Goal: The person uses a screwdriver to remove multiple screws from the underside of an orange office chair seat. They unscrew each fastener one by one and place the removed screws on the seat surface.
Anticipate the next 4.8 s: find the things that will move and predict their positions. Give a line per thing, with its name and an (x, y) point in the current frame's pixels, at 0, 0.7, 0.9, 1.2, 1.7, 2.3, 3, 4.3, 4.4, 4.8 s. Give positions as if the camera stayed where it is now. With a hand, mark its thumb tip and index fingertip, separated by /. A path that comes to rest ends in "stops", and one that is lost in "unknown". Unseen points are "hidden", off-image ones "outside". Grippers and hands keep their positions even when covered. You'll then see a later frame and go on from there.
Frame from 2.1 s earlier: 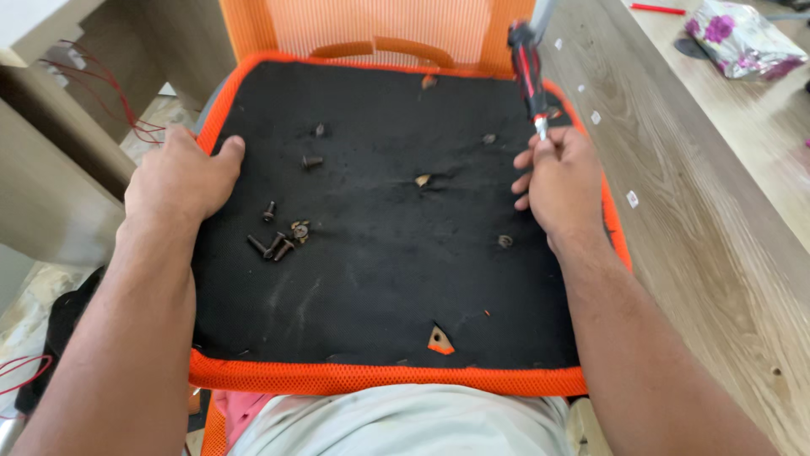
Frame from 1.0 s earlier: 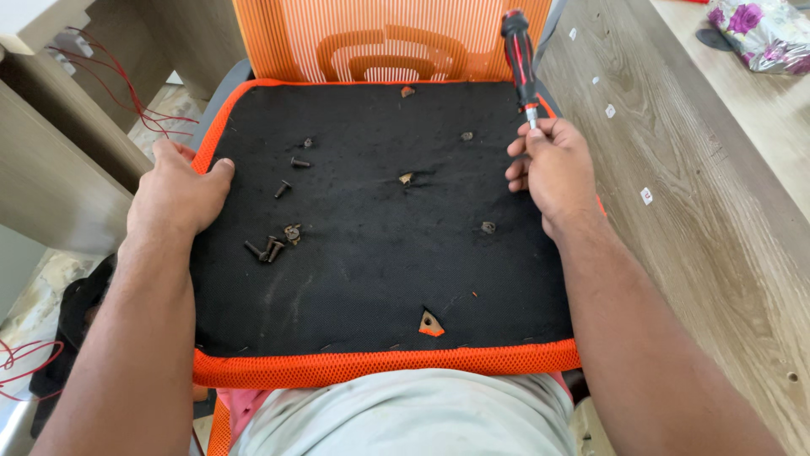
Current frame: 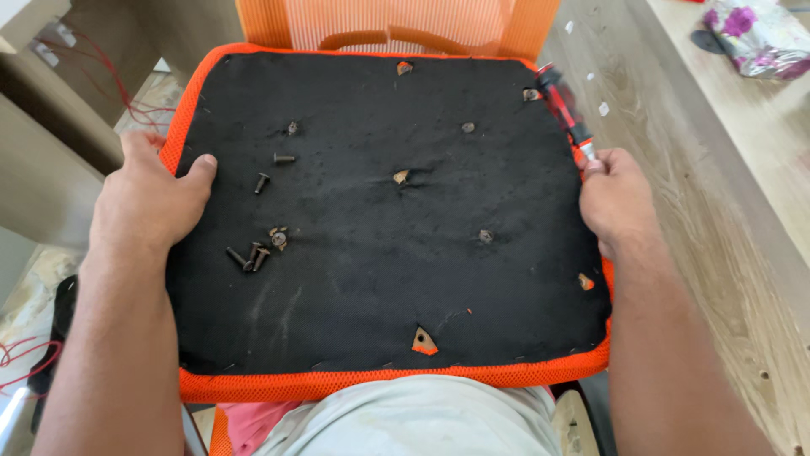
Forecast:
orange chair seat with black underside: (387, 205) (387, 208) (384, 207) (382, 207) (384, 206) (386, 192) (344, 224) (380, 217) stops
red and black screwdriver: (577, 134) (571, 149) (570, 145) (573, 141) (570, 142) (567, 126) (608, 122) (456, 163) (445, 170) (452, 140)
left hand: (209, 162)/(149, 140) (219, 167)/(160, 142) (215, 164)/(153, 142) (209, 168)/(146, 141) (219, 176)/(170, 174) (198, 152)/(190, 125) (22, 151)/(53, 96) (404, 229)/(386, 181) (407, 233)/(393, 185) (402, 232)/(402, 198)
right hand: (593, 161)/(584, 166) (588, 174)/(585, 176) (588, 176)/(586, 175) (593, 173)/(589, 174) (590, 168)/(586, 171) (593, 153)/(580, 161) (642, 162)/(622, 161) (496, 185)/(489, 176) (481, 188)/(475, 181) (477, 180)/(460, 178)

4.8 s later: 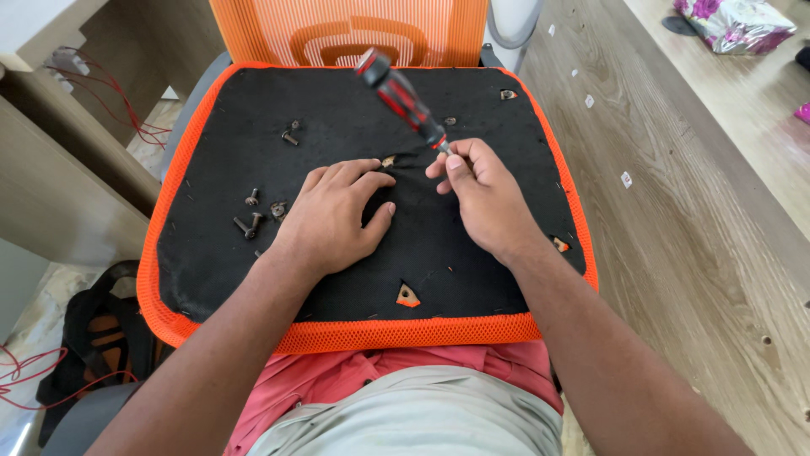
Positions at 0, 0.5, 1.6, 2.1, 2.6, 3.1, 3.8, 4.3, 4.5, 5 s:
red and black screwdriver: (428, 127) (516, 118) (511, 122) (497, 129) (486, 135) (486, 135) (495, 133) (494, 130) (500, 135) (490, 136)
left hand: (389, 209)/(388, 180) (456, 208)/(446, 158) (464, 223)/(464, 211) (462, 216)/(454, 207) (470, 216)/(445, 206) (465, 212)/(459, 205) stops
right hand: (452, 159)/(439, 160) (491, 146)/(485, 147) (479, 155)/(484, 160) (470, 172)/(475, 167) (468, 179)/(461, 160) (474, 176)/(478, 168) (487, 173)/(473, 169) (483, 172)/(473, 166) (482, 170)/(472, 168) (472, 174)/(478, 169)

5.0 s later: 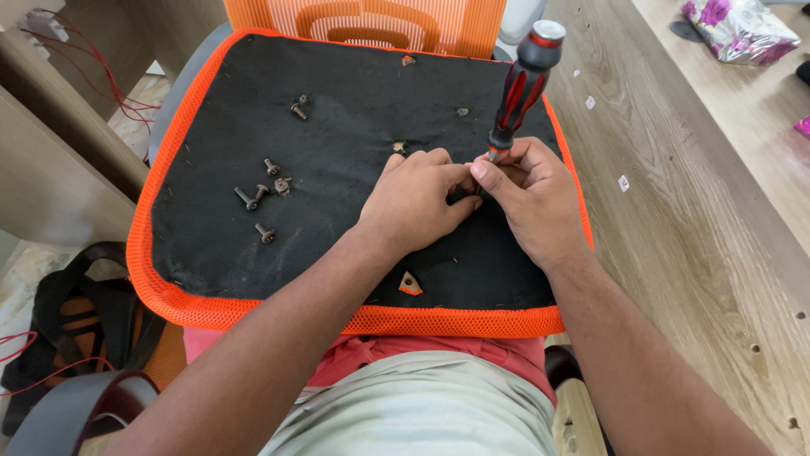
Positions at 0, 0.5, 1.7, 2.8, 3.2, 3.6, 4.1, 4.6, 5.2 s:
red and black screwdriver: (504, 127) (503, 126) (492, 123) (495, 121) (506, 115) (484, 118) (481, 112) (491, 114) (528, 117)
left hand: (475, 206)/(466, 191) (474, 205)/(465, 196) (356, 163)/(336, 126) (343, 151)/(334, 129) stops
right hand: (482, 165)/(488, 160) (482, 167)/(477, 158) (481, 168)/(467, 169) (476, 167)/(485, 164) (479, 163)/(472, 164) (475, 165)/(469, 166) (464, 155)/(460, 160) (474, 149)/(463, 155) (497, 152)/(493, 143)

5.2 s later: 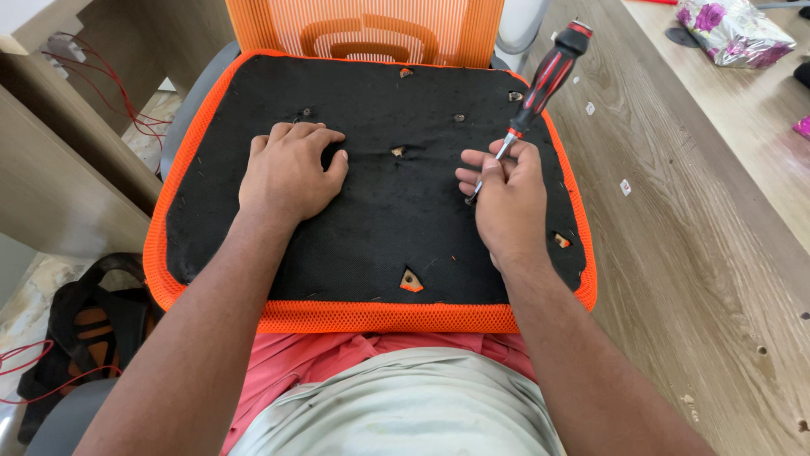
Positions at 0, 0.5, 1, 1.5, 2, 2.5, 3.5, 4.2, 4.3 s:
red and black screwdriver: (521, 122) (489, 116) (484, 117) (490, 116) (485, 113) (494, 113) (496, 117) (480, 113) (496, 112)
left hand: (341, 156)/(336, 139) (341, 156)/(336, 139) (342, 156)/(337, 139) (342, 155)/(337, 138) (341, 155)/(336, 138) (341, 155)/(337, 138) (340, 156)/(337, 139) (328, 148)/(314, 122) (327, 149)/(316, 130)
right hand: (492, 156)/(489, 147) (468, 160)/(474, 158) (467, 157)/(473, 151) (469, 156)/(467, 158) (474, 153)/(462, 152) (481, 151)/(461, 155) (476, 158)/(462, 155) (476, 156)/(465, 156) (481, 152)/(469, 154)

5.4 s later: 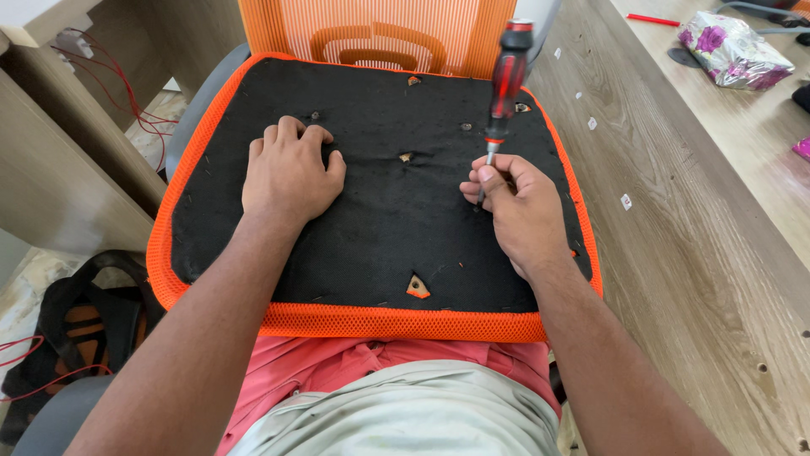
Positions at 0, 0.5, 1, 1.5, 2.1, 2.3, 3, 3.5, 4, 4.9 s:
red and black screwdriver: (497, 125) (484, 127) (498, 124) (515, 128) (495, 124) (500, 125) (490, 130) (504, 124) (491, 125) (482, 129)
right hand: (485, 168)/(473, 168) (471, 179)/(483, 165) (481, 173)/(476, 168) (490, 170)/(477, 168) (485, 172)/(475, 166) (474, 173)/(472, 169) (469, 176)/(471, 171) (489, 168)/(475, 167) (480, 171)/(472, 172) (478, 173)/(468, 176)

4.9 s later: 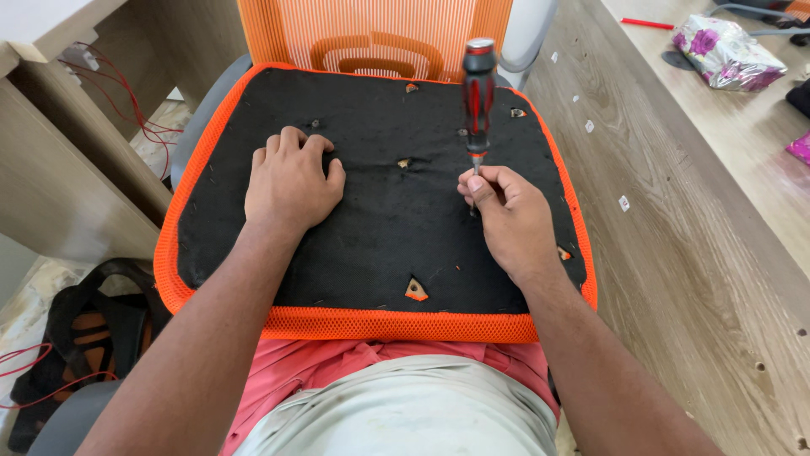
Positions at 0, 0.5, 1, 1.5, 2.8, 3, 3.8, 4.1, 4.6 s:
red and black screwdriver: (477, 137) (486, 134) (498, 132) (483, 133) (488, 131) (489, 132) (484, 132) (489, 130) (496, 132)

